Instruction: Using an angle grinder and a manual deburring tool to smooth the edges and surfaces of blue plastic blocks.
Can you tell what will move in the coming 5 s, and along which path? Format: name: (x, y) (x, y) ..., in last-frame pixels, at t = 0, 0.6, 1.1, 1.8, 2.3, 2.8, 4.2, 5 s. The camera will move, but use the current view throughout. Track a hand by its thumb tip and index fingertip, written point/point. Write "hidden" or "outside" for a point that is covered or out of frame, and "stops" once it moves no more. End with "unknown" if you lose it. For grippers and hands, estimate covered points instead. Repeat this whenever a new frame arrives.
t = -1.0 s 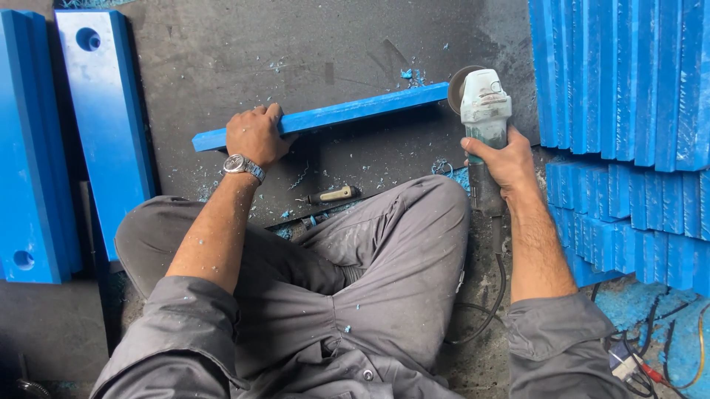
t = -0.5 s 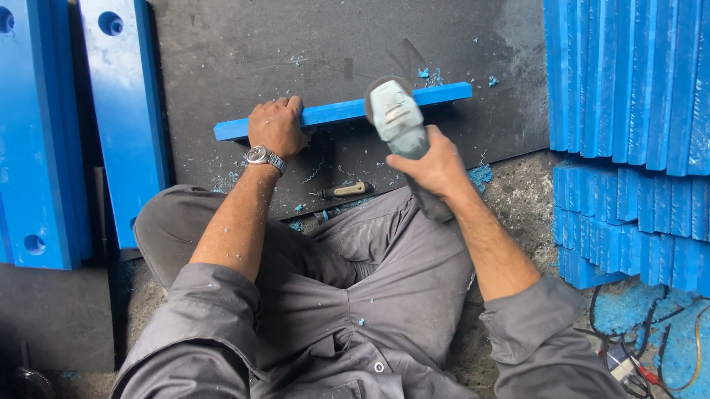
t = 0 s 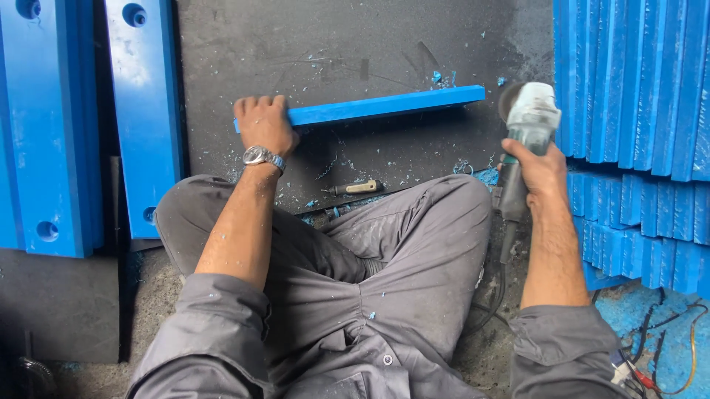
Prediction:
angle grinder: (526, 142) (483, 148) (380, 155) (384, 165) (363, 162) (362, 170) (579, 112) (554, 210)
blue plastic block: (361, 109) (428, 105) (433, 97) (424, 99) (425, 99) (428, 98) (434, 106) (418, 67)
left hand: (292, 125)/(289, 107) (324, 142)/(321, 125) (319, 143)/(319, 119) (322, 146)/(321, 117) (316, 144)/(320, 118) (318, 141)/(321, 115) (325, 141)/(328, 118) (388, 98)/(379, 53)
right hand: (504, 145)/(518, 141) (463, 155)/(475, 147) (365, 174)/(388, 152) (368, 180)/(383, 164) (341, 180)/(366, 162) (343, 184)/(358, 171) (577, 101)/(569, 109) (535, 240)/(535, 202)

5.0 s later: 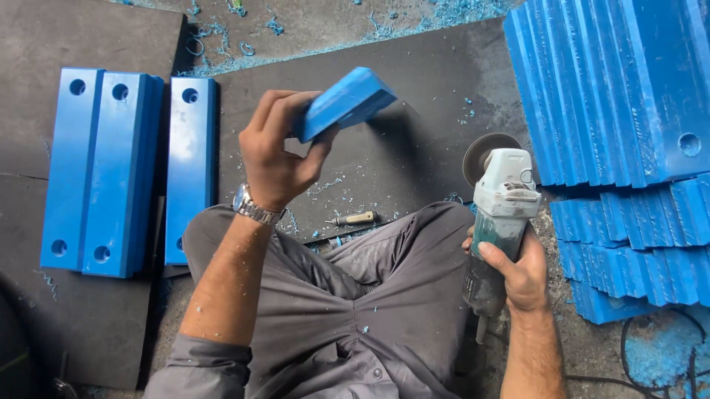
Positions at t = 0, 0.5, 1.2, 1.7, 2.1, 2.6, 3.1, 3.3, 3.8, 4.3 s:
angle grinder: (499, 222) (495, 265) (479, 250) (433, 261) (455, 255) (454, 262) (452, 264) (424, 264) (477, 288) (419, 328)
blue plastic block: (346, 105) (362, 161) (364, 158) (360, 152) (367, 156) (369, 158) (368, 156) (371, 151) (366, 164) (372, 178)
left hand: (331, 128)/(315, 96) (355, 195)/(359, 169) (364, 186)/(363, 159) (365, 186)/(366, 158) (367, 187)/(371, 159) (367, 189)/(377, 159) (365, 188)/(376, 159) (372, 184)/(373, 156) (364, 197)/(368, 170) (388, 231)/(380, 200)
right hand: (484, 248)/(487, 218) (473, 304)/(475, 264) (452, 283)/(466, 242) (415, 300)/(438, 250) (434, 287)/(443, 256) (429, 301)/(443, 261) (429, 301)/(444, 257) (408, 307)/(431, 253) (463, 325)/(472, 280) (406, 377)/(422, 313)

